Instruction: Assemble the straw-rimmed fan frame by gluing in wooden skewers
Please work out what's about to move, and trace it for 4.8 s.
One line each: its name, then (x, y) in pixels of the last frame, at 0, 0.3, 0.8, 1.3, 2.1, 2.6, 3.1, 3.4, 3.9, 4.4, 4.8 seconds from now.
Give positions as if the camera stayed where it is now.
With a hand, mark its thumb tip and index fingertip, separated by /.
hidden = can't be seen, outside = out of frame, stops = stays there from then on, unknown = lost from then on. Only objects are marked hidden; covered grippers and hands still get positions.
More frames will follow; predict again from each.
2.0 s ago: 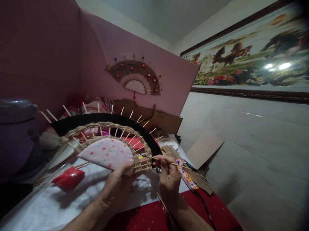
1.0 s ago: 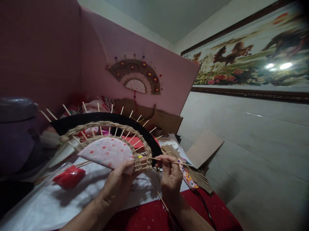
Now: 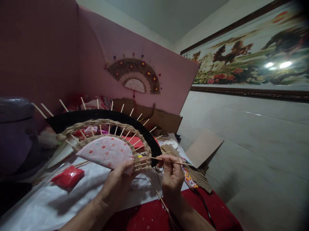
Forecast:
straw-rimmed fan frame: (105, 137) (106, 137) (106, 137) (106, 136) (110, 136) (113, 136) (111, 138) (112, 137) stops
left hand: (136, 160)/(148, 156) (135, 161)/(146, 158) (136, 160)/(147, 157) (137, 161)/(148, 157) (140, 165)/(152, 158) (138, 163)/(148, 152) (135, 159)/(144, 148) (134, 162)/(146, 151) (133, 164)/(144, 152) (134, 165)/(147, 156) (135, 164)/(149, 154)
right hand: (166, 160)/(160, 158) (163, 161)/(157, 160) (162, 160)/(156, 160) (165, 160)/(159, 158) (165, 157)/(159, 154) (166, 155)/(161, 151) (162, 157)/(156, 153) (165, 160)/(157, 161) stops

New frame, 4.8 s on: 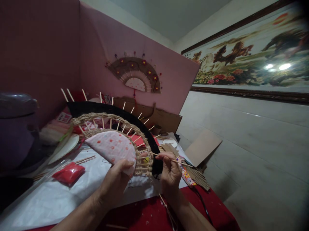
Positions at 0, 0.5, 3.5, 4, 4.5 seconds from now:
straw-rimmed fan frame: (113, 132) (114, 132) (99, 122) hidden hidden
left hand: (136, 161)/(149, 152) (137, 162)/(150, 153) (123, 152)/(120, 153) unknown
right hand: (166, 158)/(159, 157) (167, 158)/(160, 158) (185, 104)/(179, 110) (165, 112)/(164, 117) (178, 123)/(178, 125)

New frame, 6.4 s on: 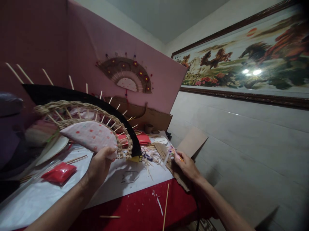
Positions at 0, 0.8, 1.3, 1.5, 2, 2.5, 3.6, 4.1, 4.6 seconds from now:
straw-rimmed fan frame: (89, 121) (97, 122) (101, 123) (100, 123) (101, 123) (101, 123) (100, 123) (99, 123) (94, 123)
floral hot glue gun: (176, 157) (155, 153) (151, 153) (150, 154) (150, 153) (150, 152) (151, 152) (156, 149) (171, 153)
right hand: (174, 156)/(174, 153) (151, 160)/(156, 168) (148, 158)/(154, 169) (146, 158)/(153, 169) (146, 159)/(152, 168) (146, 158)/(151, 168) (146, 158)/(153, 168) (151, 156)/(153, 165) (169, 156)/(168, 154)

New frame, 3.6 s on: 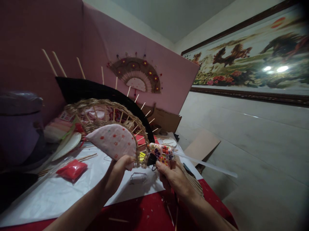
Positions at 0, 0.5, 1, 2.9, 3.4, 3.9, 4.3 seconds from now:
straw-rimmed fan frame: (111, 122) (110, 122) (106, 122) (105, 124) (106, 125) (105, 123) (105, 121)
floral hot glue gun: (162, 155) (167, 152) (182, 156) hidden (182, 166) stops
wooden skewer: (177, 215) (177, 215) (177, 215) (170, 165) (154, 155) stops
left hand: (133, 158)/(132, 161) (132, 157)/(129, 161) (129, 153)/(126, 154) (127, 151)/(126, 149) (125, 150)/(122, 151) (124, 149)/(124, 146) (124, 150)/(122, 146)
right hand: (156, 160)/(164, 171) (162, 159)/(163, 168) (179, 159)/(178, 157) (167, 160)/(163, 155) (155, 157)/(151, 155) (155, 159)/(151, 155) (155, 160)/(150, 156)

